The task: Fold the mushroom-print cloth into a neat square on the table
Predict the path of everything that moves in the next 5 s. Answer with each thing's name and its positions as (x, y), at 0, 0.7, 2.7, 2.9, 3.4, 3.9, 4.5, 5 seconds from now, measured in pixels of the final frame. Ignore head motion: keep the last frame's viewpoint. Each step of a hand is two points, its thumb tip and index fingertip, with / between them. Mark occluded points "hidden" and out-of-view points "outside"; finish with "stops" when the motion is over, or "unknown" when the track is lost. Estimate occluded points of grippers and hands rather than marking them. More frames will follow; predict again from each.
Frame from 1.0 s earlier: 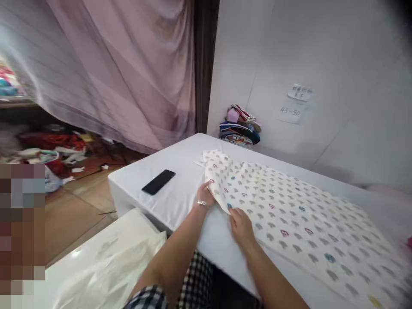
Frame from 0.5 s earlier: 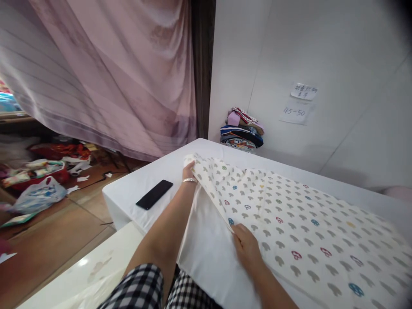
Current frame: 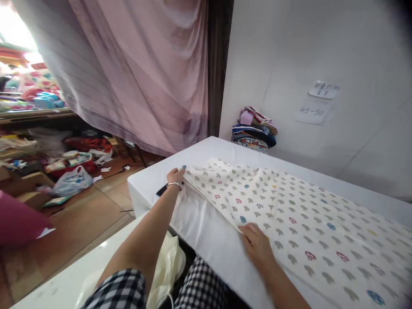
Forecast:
white mushroom-print cloth: (283, 213) (294, 216) (293, 237) (293, 225) (249, 200) (264, 198) (271, 202) (268, 204)
left hand: (185, 170)/(184, 171) (220, 214)/(229, 201) (193, 226)/(192, 236) (185, 202)/(184, 207) (187, 180)/(187, 178) (182, 178)/(180, 176) (176, 178)/(172, 174) (180, 177)/(175, 177)
right hand: (244, 233)/(238, 231) (251, 203)/(245, 205) outside/(409, 200) outside (247, 114)/(246, 108) (207, 204)/(201, 200) (237, 249)/(231, 234) (237, 249)/(231, 235)

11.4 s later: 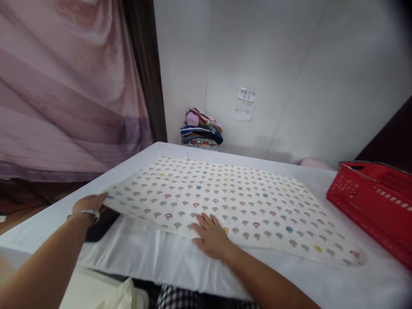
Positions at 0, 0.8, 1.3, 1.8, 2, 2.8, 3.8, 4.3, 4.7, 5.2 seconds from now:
white mushroom-print cloth: (225, 200) (246, 193) (250, 201) (273, 201) stops
left hand: (112, 190)/(110, 196) (275, 217)/(275, 215) (258, 234)/(265, 226) (246, 229)/(250, 226) (244, 228)/(248, 226) (251, 235)/(257, 235) (249, 237)/(256, 236) stops
right hand: (195, 240)/(192, 224) (280, 204)/(273, 207) (271, 221)/(269, 216) (353, 231)/(349, 228) (349, 244)/(348, 243) (355, 247)/(361, 252) (361, 255)/(366, 258) (370, 259)/(370, 264) (365, 256)/(366, 259) (362, 255)/(367, 265)

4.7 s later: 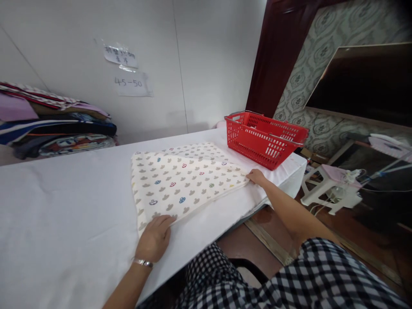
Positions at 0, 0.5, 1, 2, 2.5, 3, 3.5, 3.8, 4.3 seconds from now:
white mushroom-print cloth: (183, 179) (184, 178) (185, 178) (178, 170) (162, 193) (132, 101) (146, 188) (139, 178) (138, 197)
left hand: (167, 226)/(176, 218) (165, 227)/(174, 219) (154, 232)/(163, 223) (88, 210)/(82, 196) unknown

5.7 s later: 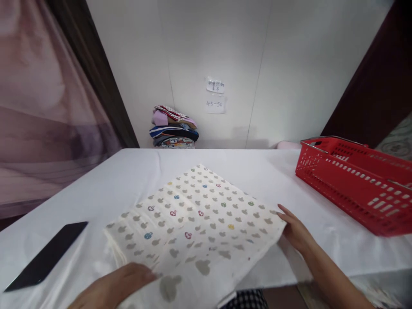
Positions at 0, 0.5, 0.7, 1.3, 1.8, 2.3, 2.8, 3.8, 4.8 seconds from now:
white mushroom-print cloth: (196, 227) (187, 217) (180, 148) (208, 180) (209, 190) (209, 193) stops
right hand: (277, 212)/(278, 203) (262, 185)/(261, 184) (262, 120)/(264, 118) (261, 197)/(261, 192) (265, 220)/(262, 215) (244, 229)/(239, 226) (240, 224)/(235, 221) (237, 228)/(232, 225) (238, 227)/(234, 231)

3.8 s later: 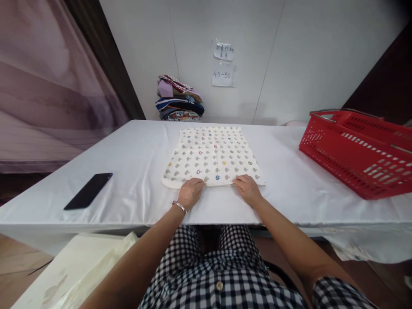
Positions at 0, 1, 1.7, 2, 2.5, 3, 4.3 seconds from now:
right hand: (235, 183)/(231, 183) (236, 184)/(232, 187) (236, 185)/(232, 185) (236, 185)/(233, 183) (240, 184)/(233, 183) (236, 183)/(233, 183) (258, 181)/(251, 177)

